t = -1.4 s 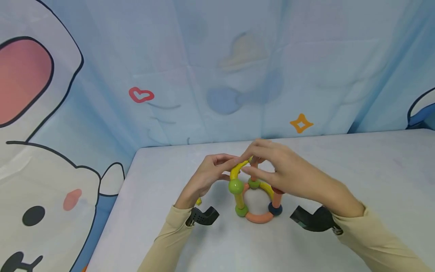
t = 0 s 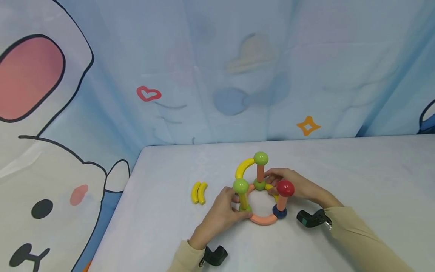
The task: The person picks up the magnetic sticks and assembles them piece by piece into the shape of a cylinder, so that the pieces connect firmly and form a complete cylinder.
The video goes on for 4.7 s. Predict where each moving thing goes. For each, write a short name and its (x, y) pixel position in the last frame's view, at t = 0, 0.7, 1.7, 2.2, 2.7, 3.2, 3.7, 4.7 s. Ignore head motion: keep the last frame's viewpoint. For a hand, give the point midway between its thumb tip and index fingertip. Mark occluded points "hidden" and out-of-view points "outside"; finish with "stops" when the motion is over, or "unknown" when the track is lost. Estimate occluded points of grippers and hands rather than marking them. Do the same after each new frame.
yellow curved magnetic stick: (243, 165) (262, 159) (280, 163) stops
left hand: (258, 203) (258, 193) (260, 175) (256, 195) (260, 196) (258, 196) (250, 182) (269, 168)
right hand: (274, 184) (288, 189) (291, 200) (287, 197) (288, 198) (286, 199) (290, 191) (286, 200)

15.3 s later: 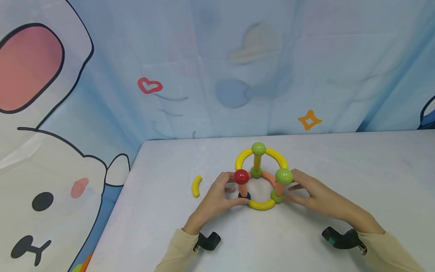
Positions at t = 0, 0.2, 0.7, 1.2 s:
yellow curved magnetic stick: (278, 156) (277, 156) (278, 157) (287, 172)
yellow curved magnetic stick: (241, 157) (241, 157) (241, 158) (256, 150)

